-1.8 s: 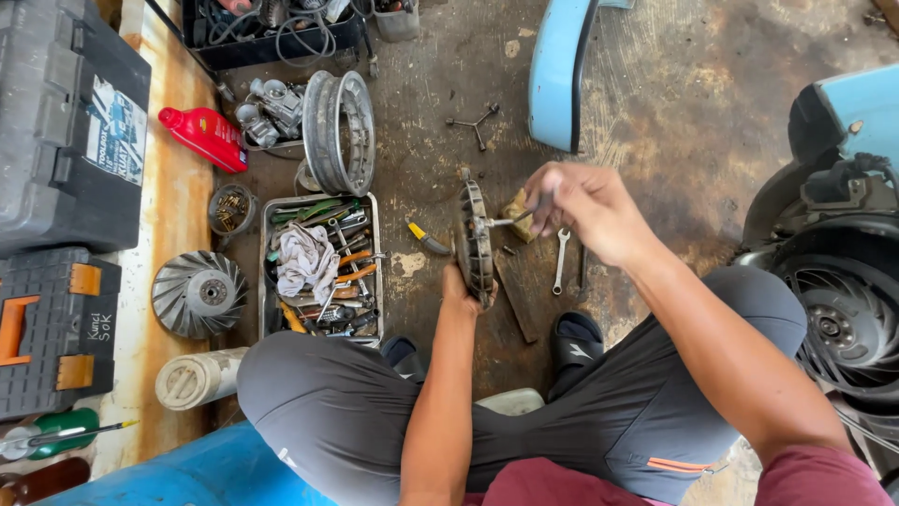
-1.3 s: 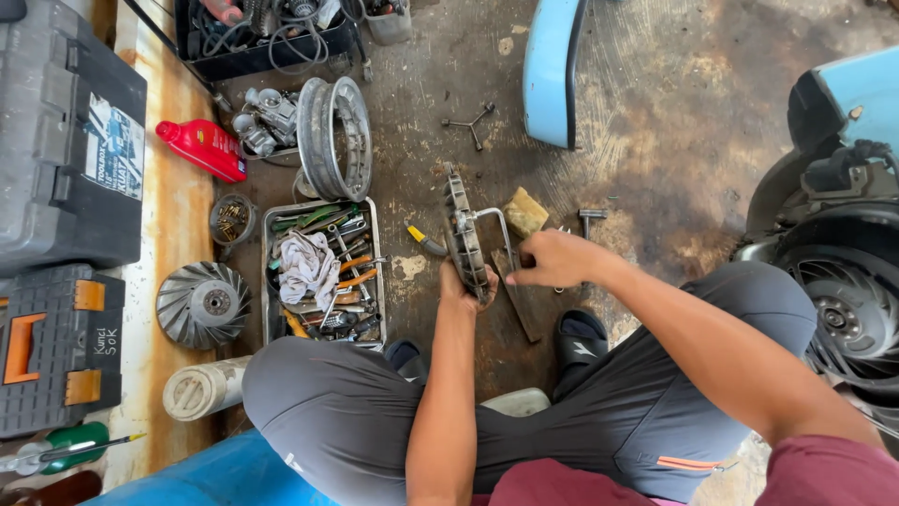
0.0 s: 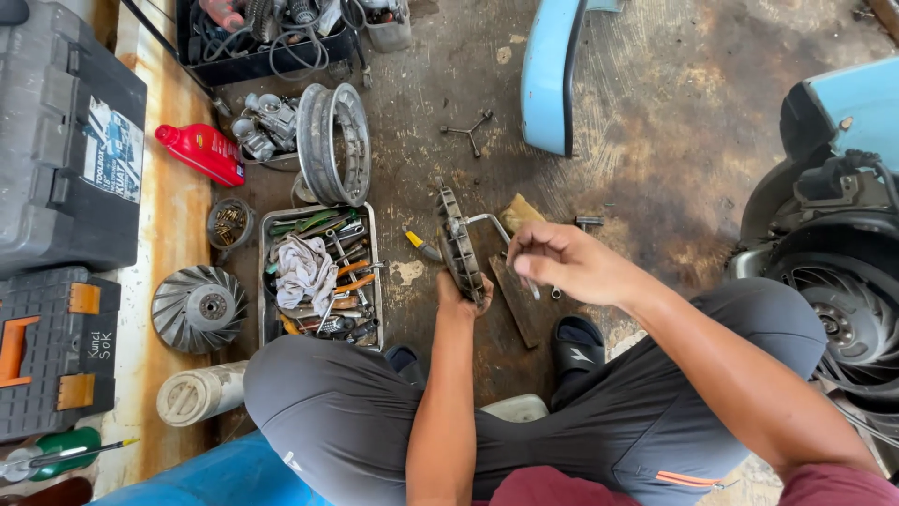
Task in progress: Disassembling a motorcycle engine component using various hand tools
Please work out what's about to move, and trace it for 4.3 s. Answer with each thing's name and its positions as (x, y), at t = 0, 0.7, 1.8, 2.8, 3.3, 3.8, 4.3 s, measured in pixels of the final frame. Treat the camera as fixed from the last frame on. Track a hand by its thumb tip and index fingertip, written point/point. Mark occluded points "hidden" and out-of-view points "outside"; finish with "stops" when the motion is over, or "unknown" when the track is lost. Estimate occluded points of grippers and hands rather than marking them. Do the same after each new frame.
round metal engine cover: (458, 247) (477, 248) (467, 239) (483, 246) (476, 247) (458, 240) (444, 239)
L-shaped socket wrench: (508, 242) (517, 233) (511, 227) (530, 188) (535, 203) (520, 235) (500, 255)
left hand: (456, 263)/(467, 268) (463, 263)/(480, 270) (457, 251)/(472, 256) (469, 263)/(491, 271) (461, 259)/(480, 265) (451, 253)/(466, 258) (447, 256)/(459, 261)
right hand: (522, 263)/(514, 260) (505, 222)/(513, 234) (522, 285)/(514, 281) (525, 145)/(532, 111) (548, 171)/(541, 129) (550, 282)/(537, 236) (522, 330)/(529, 295)

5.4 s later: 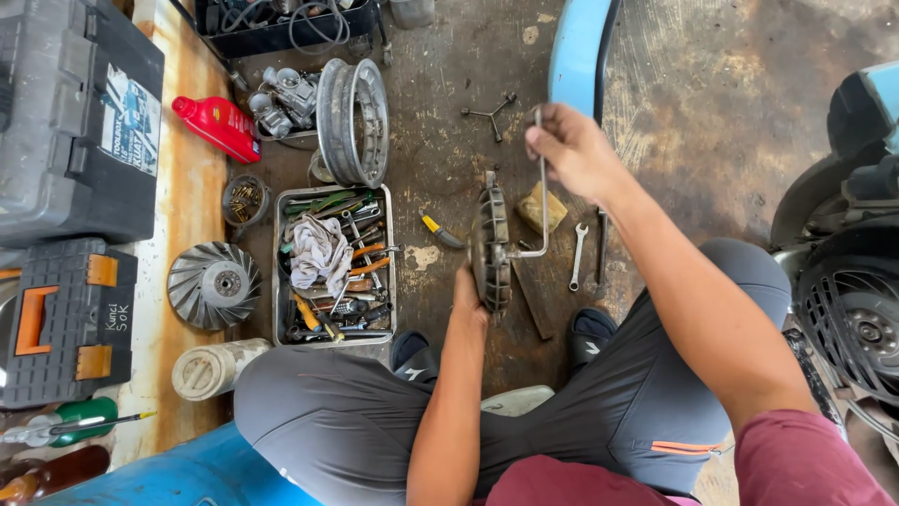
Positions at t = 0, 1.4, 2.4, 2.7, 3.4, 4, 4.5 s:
round metal engine cover: (490, 246) (471, 233) (493, 237) (508, 246) (517, 204) (503, 219) (510, 227)
L-shaped socket wrench: (544, 194) (539, 261) (529, 240) (530, 241) (555, 167) (524, 193) (546, 163)
left hand: (472, 255)/(495, 265) (469, 246)/(480, 253) (490, 268)/(502, 281) (507, 265)/(521, 280) (471, 231)/(522, 264) (507, 238)/(447, 241) (488, 256)/(462, 246)
right hand: (535, 135)/(529, 125) (557, 319)/(542, 276) (543, 263)/(519, 196) (548, 245)/(521, 185) (557, 206)/(554, 150) (545, 244)/(561, 215) (596, 181)/(594, 171)

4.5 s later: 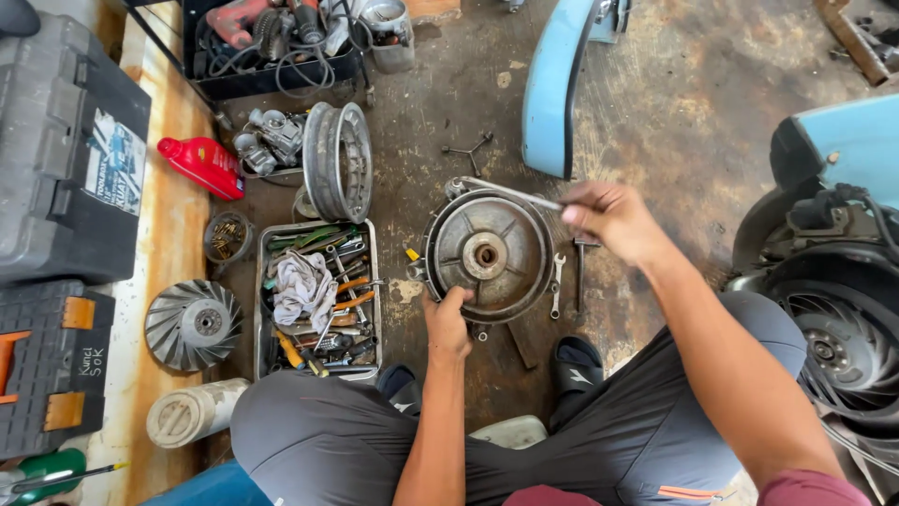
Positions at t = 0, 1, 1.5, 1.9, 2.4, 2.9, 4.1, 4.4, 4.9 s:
round metal engine cover: (487, 256) (476, 280) (482, 290) (459, 266) (470, 266) (474, 266) (479, 278) (471, 271) (466, 260)
L-shaped socket wrench: (517, 195) (525, 167) (492, 178) (505, 229) (533, 245) (516, 279) (524, 201) (513, 209) (498, 225)
left hand: (467, 283)/(442, 275) (463, 303)/(438, 265) (468, 306)/(453, 282) (463, 296)/(433, 257) (470, 295)/(449, 260) (478, 300)/(450, 254) (461, 300)/(454, 289) (454, 292)/(446, 275) (465, 282)/(431, 248)
right hand: (562, 212)/(560, 202) (503, 192)/(512, 159) (500, 214)/(498, 195) (522, 197)/(505, 216) (511, 218)/(504, 224) (511, 231)/(506, 223) (544, 208)/(531, 193) (521, 224)/(518, 219) (494, 239)/(493, 260)

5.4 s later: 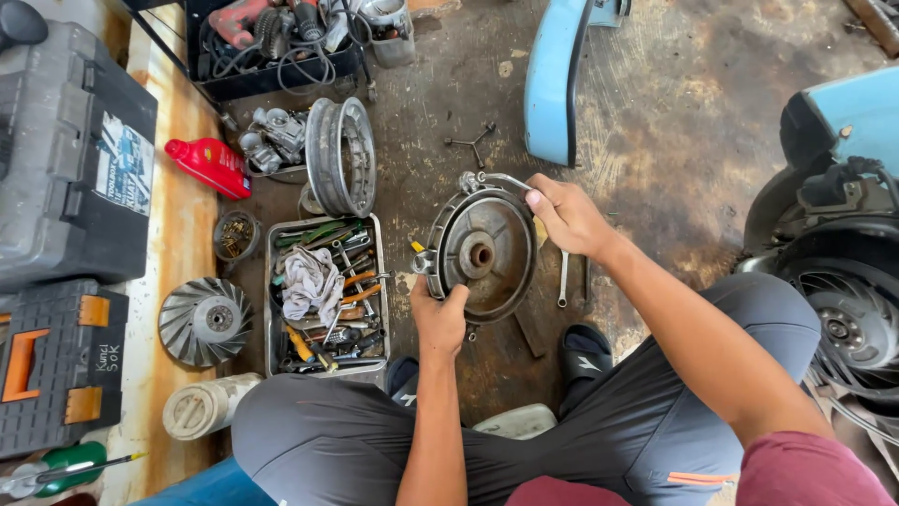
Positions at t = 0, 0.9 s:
round metal engine cover: (480, 254) (459, 259)
L-shaped socket wrench: (524, 187) (588, 309)
left hand: (465, 285)/(457, 271) (452, 286)/(438, 268)
right hand: (534, 193)/(528, 200) (608, 158)/(595, 184)

